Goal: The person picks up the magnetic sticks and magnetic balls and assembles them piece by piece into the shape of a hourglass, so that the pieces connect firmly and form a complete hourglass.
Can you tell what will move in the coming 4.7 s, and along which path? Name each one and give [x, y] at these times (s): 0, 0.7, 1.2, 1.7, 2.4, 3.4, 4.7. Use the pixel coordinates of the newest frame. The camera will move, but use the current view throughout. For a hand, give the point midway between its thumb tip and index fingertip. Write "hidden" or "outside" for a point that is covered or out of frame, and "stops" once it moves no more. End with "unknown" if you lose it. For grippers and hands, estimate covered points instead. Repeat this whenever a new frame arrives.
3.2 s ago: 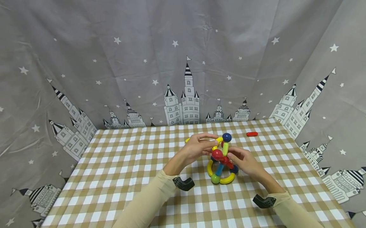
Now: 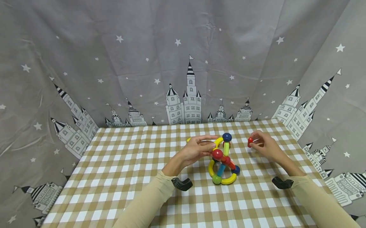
multicolored magnetic hourglass structure: [224, 161] [224, 162] [223, 161] [223, 161] [223, 162] [210, 160] [199, 157]
short red magnetic stick: [250, 142] [237, 151] [232, 156] [232, 155] [232, 156] [218, 153] [205, 149]
left hand: [209, 141] [210, 141] [210, 141] [210, 141] [209, 141] [195, 141] [181, 140]
right hand: [242, 141] [232, 150] [228, 153] [227, 154] [221, 160] [207, 158] [200, 151]

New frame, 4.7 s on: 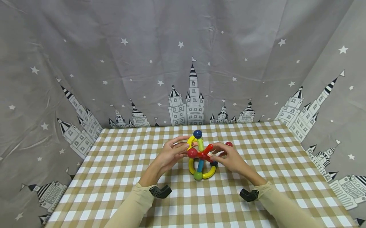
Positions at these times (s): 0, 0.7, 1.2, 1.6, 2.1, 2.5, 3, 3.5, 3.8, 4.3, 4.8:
red magnetic ball: [229, 144] [229, 146] [229, 146] [226, 143] [218, 142] [214, 143] [206, 141] stops
right hand: [202, 152] [222, 143] [222, 145] [219, 144] [213, 143] [208, 144] [199, 141] stops

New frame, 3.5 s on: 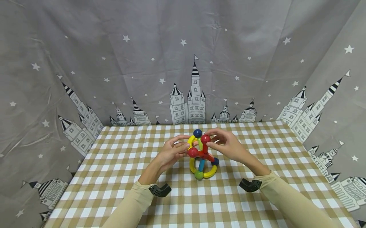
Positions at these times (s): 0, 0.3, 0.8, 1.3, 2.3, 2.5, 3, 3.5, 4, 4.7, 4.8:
multicolored magnetic hourglass structure: [202, 156] [202, 157] [202, 157] [202, 157] [198, 157] [195, 158] [188, 158] stops
short red magnetic stick: [205, 148] [206, 149] [206, 149] [206, 148] [202, 149] [199, 151] [191, 150] stops
red magnetic ball: [205, 139] [207, 140] [208, 140] [208, 140] [204, 141] [200, 142] [192, 142] stops
left hand: [183, 140] [183, 140] [183, 141] [183, 140] [180, 140] [175, 141] [168, 142] stops
right hand: [199, 139] [200, 140] [200, 140] [201, 141] [196, 154] [193, 155] [185, 155] [191, 143] [189, 136] [193, 139] [193, 139]

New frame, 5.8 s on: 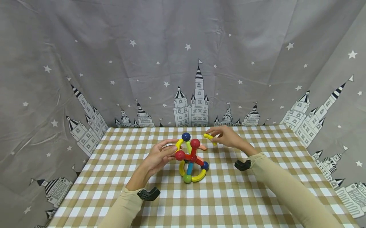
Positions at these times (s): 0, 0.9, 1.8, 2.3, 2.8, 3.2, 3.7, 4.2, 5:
red magnetic ball: [195, 144] [196, 144] [203, 146] stops
curved yellow magnetic stick: [210, 138] [199, 129] [198, 136] stops
curved pink magnetic stick: [202, 148] [202, 148] [202, 148] [202, 148] [202, 148] [202, 148] [202, 148] [197, 146] [214, 145]
right hand: [201, 137] [190, 127] [190, 133] [189, 135] [188, 133] [190, 131] [195, 138] [194, 144] [207, 144]

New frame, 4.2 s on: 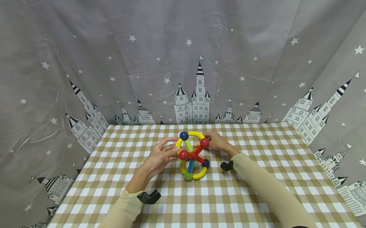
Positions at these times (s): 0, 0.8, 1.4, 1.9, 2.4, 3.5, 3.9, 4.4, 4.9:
curved pink magnetic stick: [198, 144] [215, 143] [225, 142] [225, 148] [218, 156] [207, 157] [203, 155] [203, 153] [206, 153]
right hand: [195, 142] [208, 142] [214, 141] [215, 146] [208, 150] [199, 151] stops

